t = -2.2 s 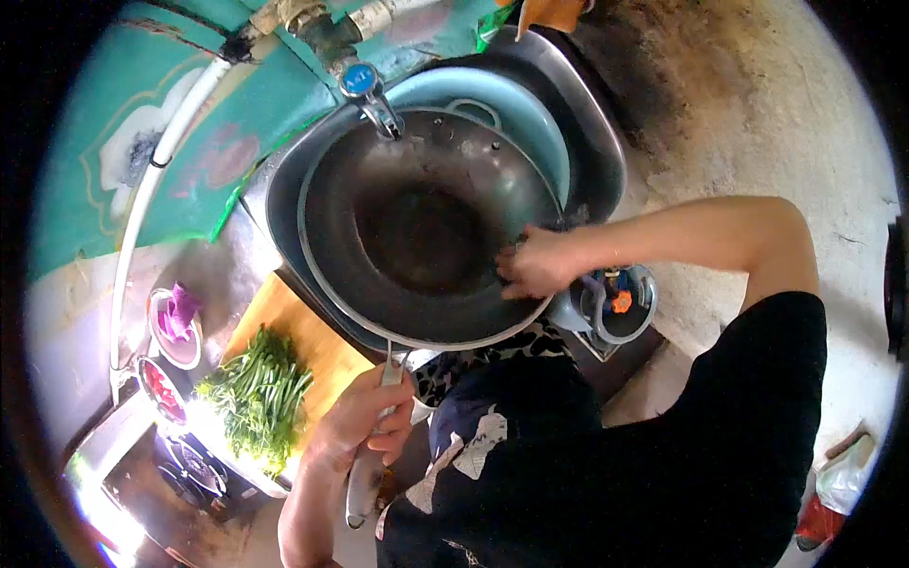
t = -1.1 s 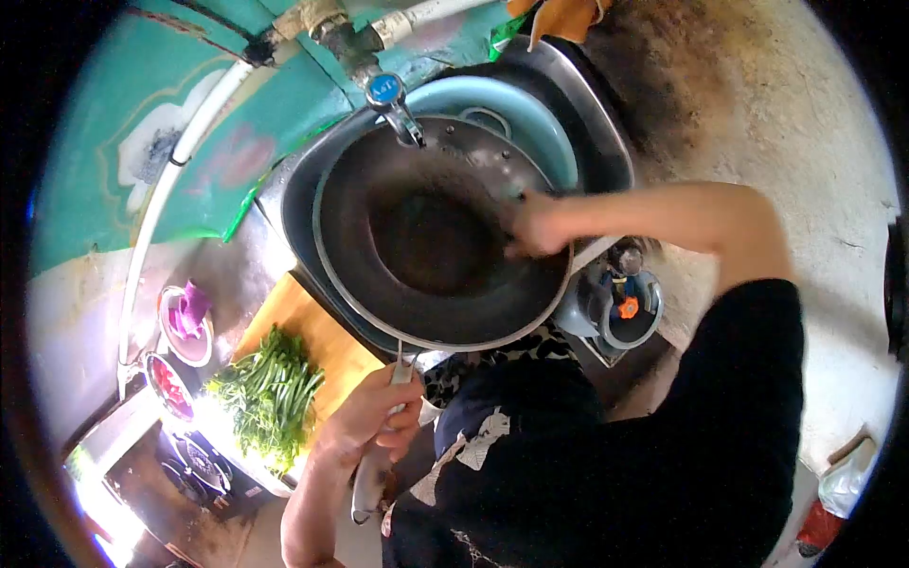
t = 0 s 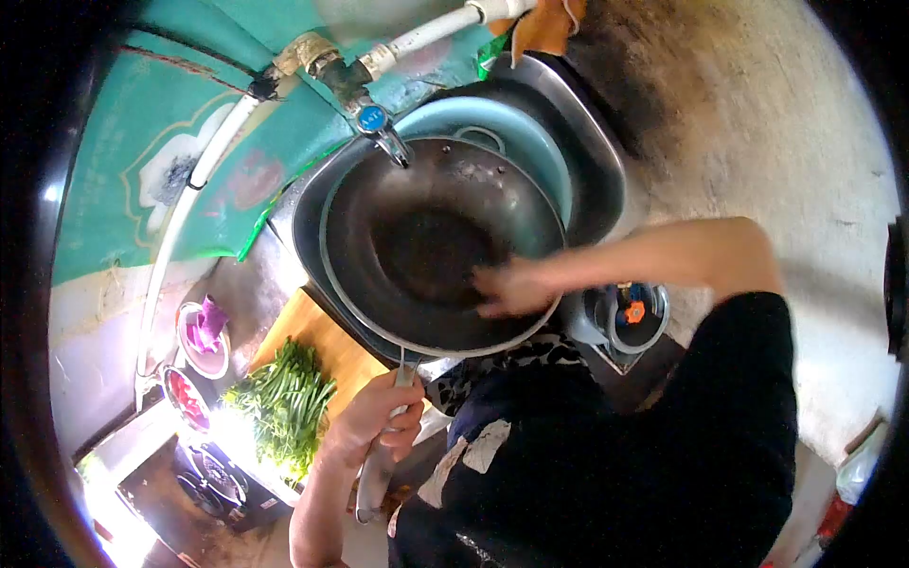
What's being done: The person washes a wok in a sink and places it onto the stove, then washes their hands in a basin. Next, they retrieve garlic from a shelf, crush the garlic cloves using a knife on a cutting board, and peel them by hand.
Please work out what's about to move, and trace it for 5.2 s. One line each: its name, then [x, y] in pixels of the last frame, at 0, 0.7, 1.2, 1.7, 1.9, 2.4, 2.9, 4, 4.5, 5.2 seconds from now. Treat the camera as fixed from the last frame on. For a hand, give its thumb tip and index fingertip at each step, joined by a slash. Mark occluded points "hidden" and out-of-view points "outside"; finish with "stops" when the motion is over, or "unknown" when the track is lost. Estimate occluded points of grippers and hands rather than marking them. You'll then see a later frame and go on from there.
steel wok with long handle: [442, 246] [443, 241] [447, 242] [448, 243] [450, 244] [453, 248] [448, 245] [447, 241] [400, 315] [431, 388]
steel wool scourer: [481, 284] [384, 258] [439, 217] [454, 186] hidden hidden hidden hidden hidden [505, 180]
left hand: [423, 389]/[410, 400] [425, 390]/[412, 397] [426, 391]/[417, 397] [426, 390]/[415, 400] [431, 392]/[419, 398] [435, 395]/[421, 407] [431, 394]/[422, 404] [433, 397]/[424, 407] [423, 516]/[406, 522] [436, 549]/[424, 556]
right hand: [473, 298]/[469, 268] [409, 283]/[389, 257] [444, 246]/[428, 218] [452, 227]/[433, 200] [385, 297]/[364, 271] [454, 211]/[461, 168] [347, 284]/[324, 236] [450, 174]/[415, 167] [476, 179]/[460, 139] [457, 154]/[466, 105]

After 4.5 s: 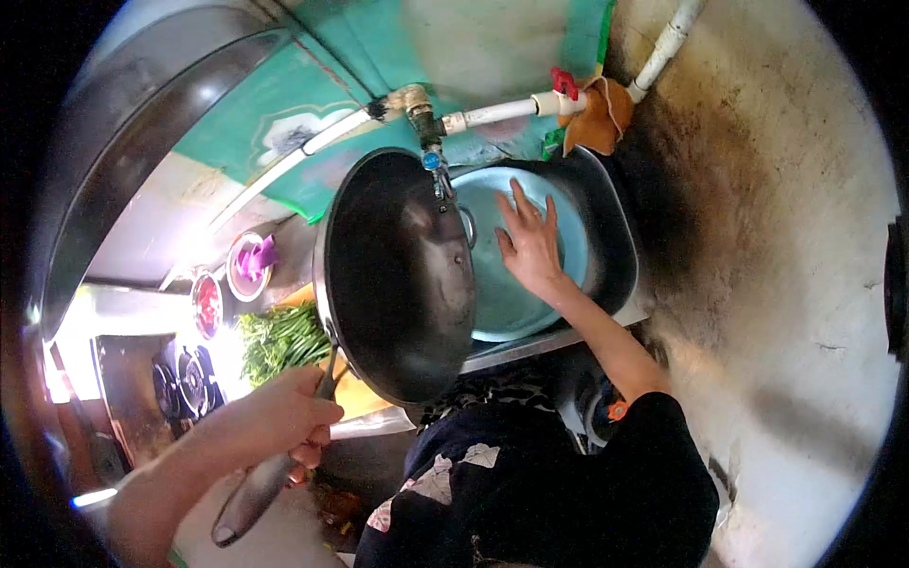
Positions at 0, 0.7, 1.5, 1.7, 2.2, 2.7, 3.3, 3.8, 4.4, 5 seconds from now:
steel wok with long handle: [398, 277] [392, 317] [494, 268] [487, 287] [428, 255] [401, 282] [351, 298] [337, 337] [363, 412] [365, 394]
left hand: [341, 416]/[327, 415] [334, 451]/[322, 454] [430, 386]/[429, 387] [400, 402]/[403, 404] [434, 390]/[429, 377] [379, 429]/[378, 423] [323, 451]/[313, 449] [312, 475]/[301, 476] [329, 525]/[320, 510] [341, 538]/[330, 520]
right hand: [504, 233]/[501, 199] [489, 207]/[509, 174] [576, 202]/[576, 204] [580, 232]/[580, 235] [502, 192]/[497, 191] [484, 231]/[480, 228] [477, 166]/[476, 171] [444, 182]/[452, 205] [521, 255]/[512, 263] [493, 284]/[504, 278]

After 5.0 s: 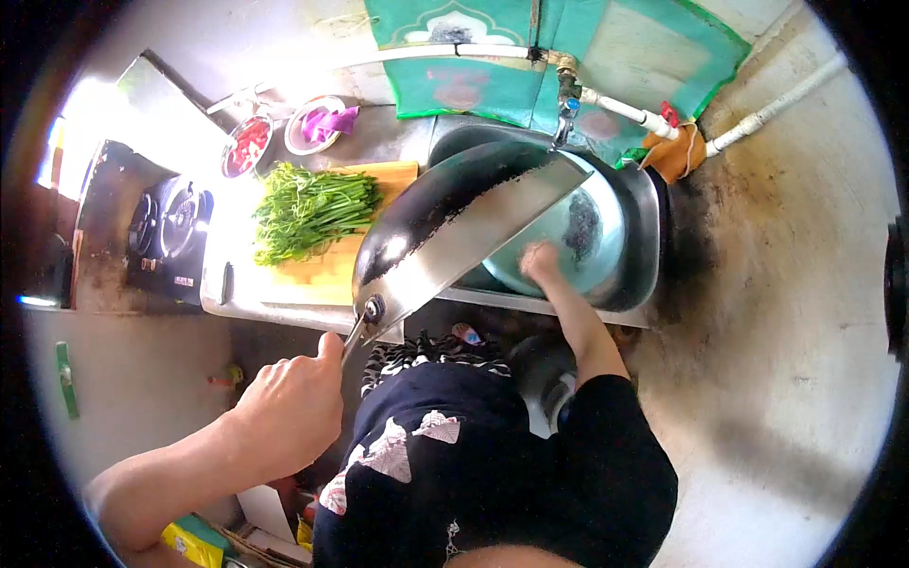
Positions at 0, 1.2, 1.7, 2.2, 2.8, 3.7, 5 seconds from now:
steel wok with long handle: [462, 227] [470, 250] [468, 255] [472, 270] [472, 265] [433, 274] [198, 215]
left hand: [324, 398]/[319, 371] [333, 419]/[329, 385] [340, 421]/[329, 379] [343, 430]/[334, 389] [344, 425]/[332, 379] [243, 430]/[243, 415] [137, 275]/[135, 275]
right hand: [524, 252]/[534, 252] [541, 243]/[548, 244] [528, 243]/[535, 245] [535, 241]/[538, 245] [550, 240]/[549, 243] [535, 210]/[524, 216] [190, 149]/[190, 148]

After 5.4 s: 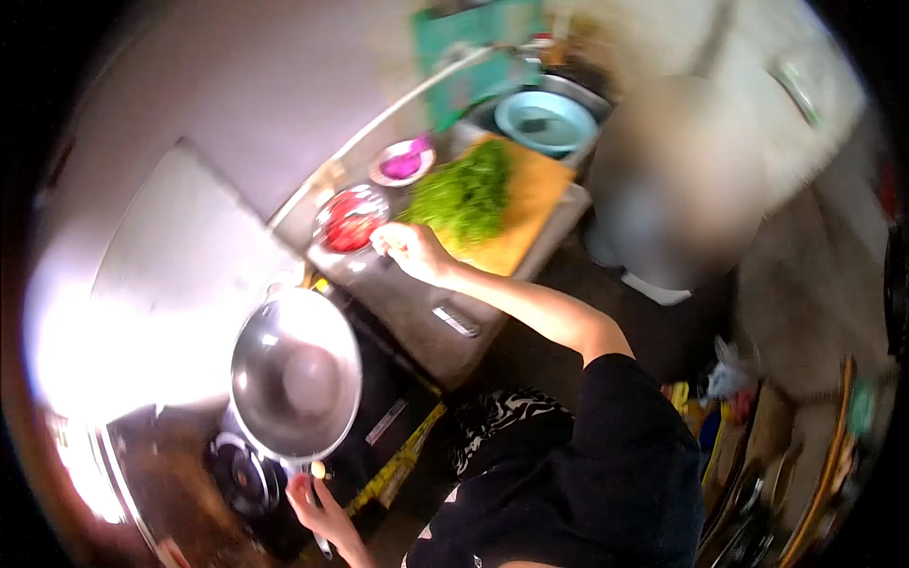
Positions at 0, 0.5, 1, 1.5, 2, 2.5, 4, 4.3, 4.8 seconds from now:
left hand: [318, 477]/[305, 474] [538, 333]/[539, 331] [598, 213]/[599, 215] [546, 118]/[547, 129] [532, 112]/[530, 122] [542, 134]/[547, 141] [550, 104]/[550, 109] [575, 113]/[565, 117] [585, 116]/[588, 129]
right hand: [391, 245]/[377, 240] [646, 214]/[642, 212] [607, 137]/[611, 145] [542, 136]/[544, 138] [535, 98]/[528, 114] [532, 134]/[535, 142] [561, 103]/[545, 106] [567, 107]/[552, 107] [573, 122]/[565, 122]

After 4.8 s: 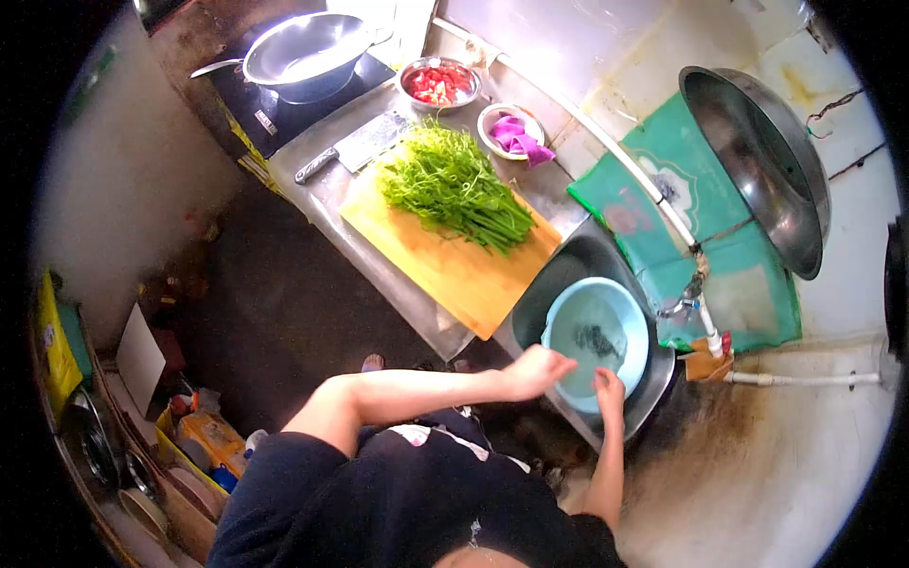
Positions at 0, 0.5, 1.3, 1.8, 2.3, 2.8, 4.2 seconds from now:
steel wool scourer: [595, 341] [595, 341] [586, 333] [657, 331] [625, 380] [575, 204] hidden
left hand: [573, 363]/[556, 370] [286, 382]/[283, 391] [300, 433]/[303, 440] [308, 391]/[312, 400] [306, 386]/[310, 392] [306, 429]/[312, 433] [345, 345]/[349, 349]
right hand: [597, 374]/[601, 365] [608, 353]/[612, 342] [586, 345]/[598, 336] [666, 326]/[658, 327] [626, 376]/[636, 372] [576, 215]/[591, 201] [589, 339]/[583, 324]

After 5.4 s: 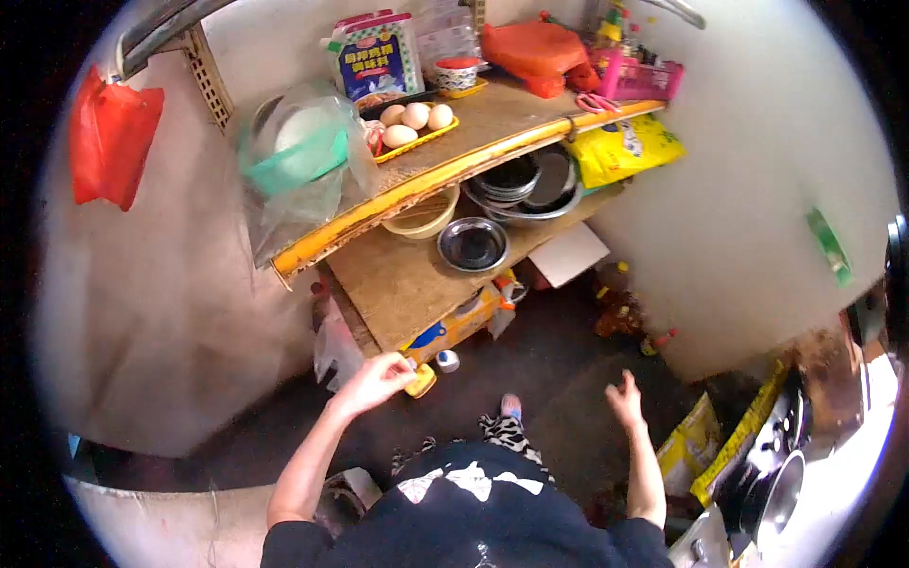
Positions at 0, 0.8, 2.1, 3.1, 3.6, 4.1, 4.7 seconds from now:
garlic bulb: [372, 133] [384, 118] [398, 155] [473, 449] [472, 462] [471, 447] [453, 483]
small red chili pepper: [376, 145] [376, 145] [376, 145] [376, 145] [464, 399] [459, 406] [505, 229]
left hand: [419, 376]/[413, 374] [362, 132]/[360, 125] [384, 151]/[366, 153] [462, 447]/[464, 442] [460, 458]/[464, 455] [466, 444]/[468, 442] [448, 482]/[443, 467]
right hand: [608, 391]/[615, 378] [586, 251]/[580, 245] [493, 146]/[483, 132] [496, 402]/[496, 402] [467, 401]/[466, 397] [457, 410]/[458, 406] [509, 234]/[509, 230]

